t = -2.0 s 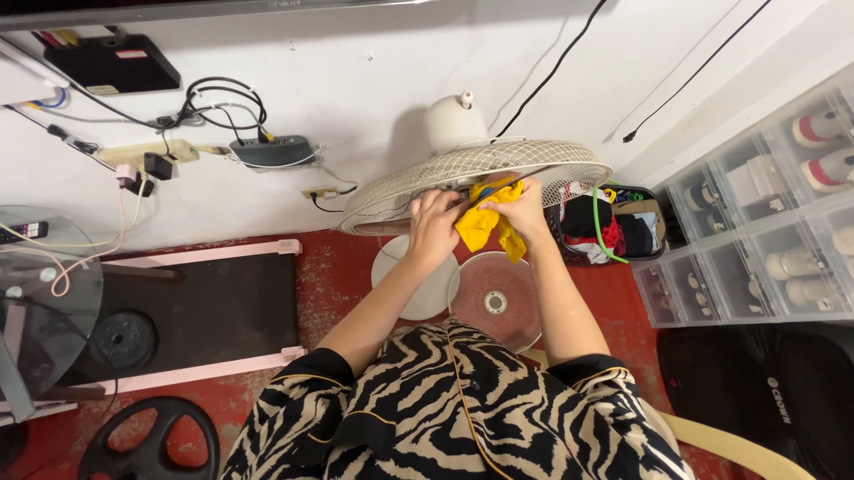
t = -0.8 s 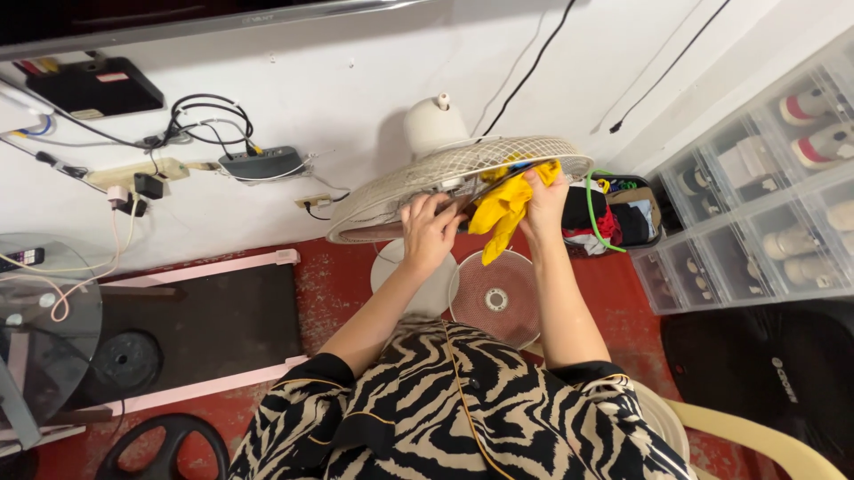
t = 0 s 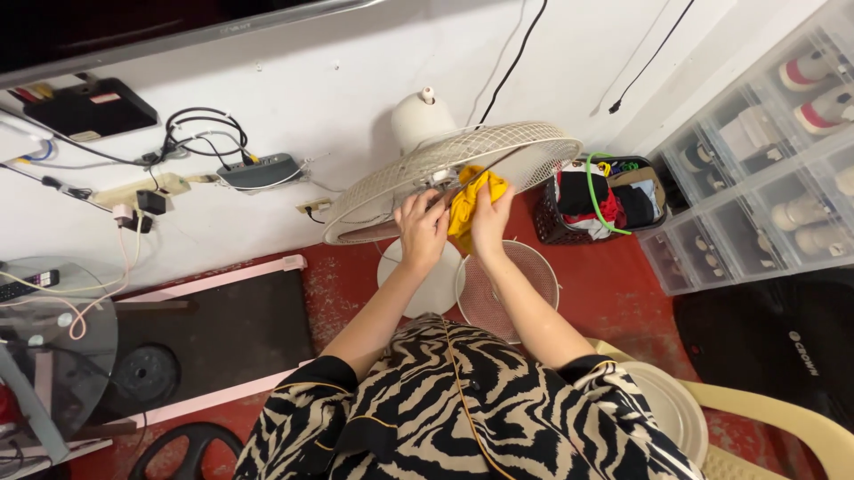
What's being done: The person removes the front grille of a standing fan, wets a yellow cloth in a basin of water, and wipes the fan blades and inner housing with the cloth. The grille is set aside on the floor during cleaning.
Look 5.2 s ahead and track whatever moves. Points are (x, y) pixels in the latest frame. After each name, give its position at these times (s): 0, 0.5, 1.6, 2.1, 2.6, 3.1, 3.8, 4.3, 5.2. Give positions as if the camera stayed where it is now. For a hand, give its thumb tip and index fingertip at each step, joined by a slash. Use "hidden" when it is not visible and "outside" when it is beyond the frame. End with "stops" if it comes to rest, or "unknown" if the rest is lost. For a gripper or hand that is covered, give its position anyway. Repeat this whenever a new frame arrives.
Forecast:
yellow cloth: (472, 201) (474, 208) (521, 193) (468, 196) (488, 191) (471, 199) (504, 189) (519, 187) (527, 202)
right hand: (486, 183)/(492, 178) (480, 191)/(490, 180) (554, 173)/(537, 161) (465, 200)/(468, 164) (477, 196)/(486, 170) (460, 199)/(462, 168) (514, 161)/(522, 138) (540, 159)/(543, 140) (565, 168)/(547, 170)

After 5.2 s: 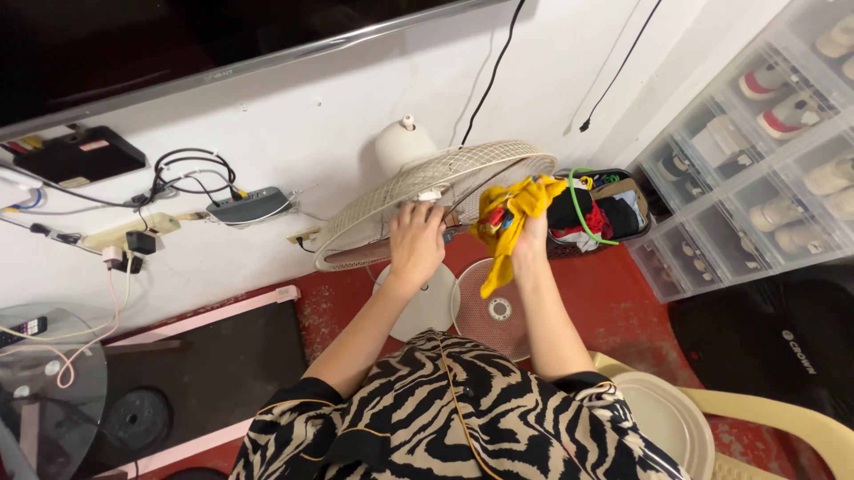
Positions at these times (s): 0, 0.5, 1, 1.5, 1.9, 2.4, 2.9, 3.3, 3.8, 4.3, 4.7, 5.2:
yellow cloth: (510, 216) (513, 211) (509, 196) (537, 199) (546, 196) (559, 193) (529, 208) (512, 210) stops
left hand: (442, 227)/(442, 207) (466, 217)/(479, 185) (466, 214)/(481, 180) (470, 220)/(486, 188) (473, 227)/(492, 195) (474, 226)/(492, 197) (470, 220)/(485, 192) (473, 222)/(486, 196) (471, 221)/(484, 197) (471, 215)/(483, 193) (479, 220)/(486, 198) (482, 219)/(491, 196)
right hand: (543, 181)/(526, 184) (547, 192)/(532, 174) (491, 201)/(534, 177) (535, 190)/(547, 179) (527, 178)/(552, 173) (549, 170)/(557, 167) (563, 193)/(549, 176) (526, 214)/(518, 182) (506, 212)/(502, 179) (502, 207)/(504, 186) (507, 190)/(507, 177) (531, 178)/(520, 171)

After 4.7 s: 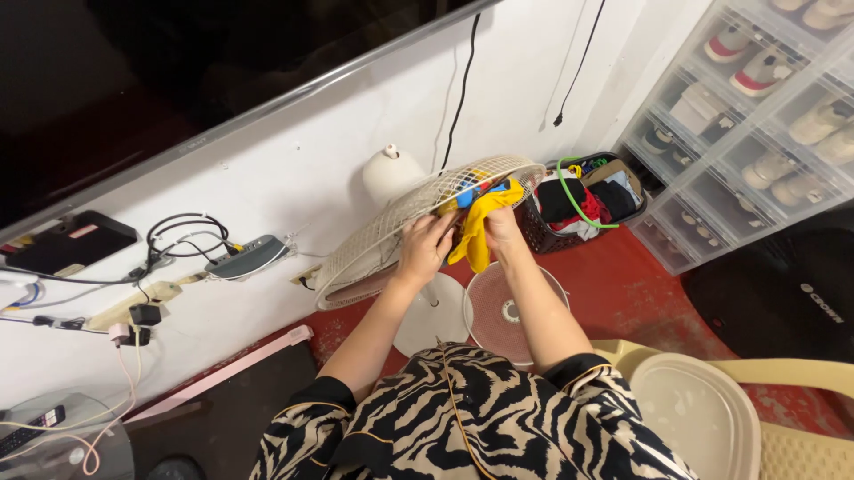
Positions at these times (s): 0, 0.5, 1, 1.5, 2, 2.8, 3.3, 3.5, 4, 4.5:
yellow cloth: (482, 213) (484, 212) (488, 210) (497, 216) (466, 236) (489, 208) (515, 238) (508, 252) (466, 249) (480, 275)
left hand: (451, 232)/(453, 210) (453, 231)/(457, 207) (457, 232)/(460, 206) (453, 234)/(458, 210) (450, 232)/(451, 214) (450, 227)/(447, 210) (419, 252)/(412, 232) (403, 263)/(397, 244) (431, 261)/(418, 230) (415, 265)/(410, 248)
right hand: (475, 199)/(473, 186) (496, 183)/(484, 178) (512, 170)/(493, 168) (523, 181)/(493, 171) (459, 222)/(456, 212) (513, 169)/(494, 164) (537, 204)/(512, 203) (524, 225)/(511, 219) (450, 252)/(451, 242) (488, 265)/(487, 244)

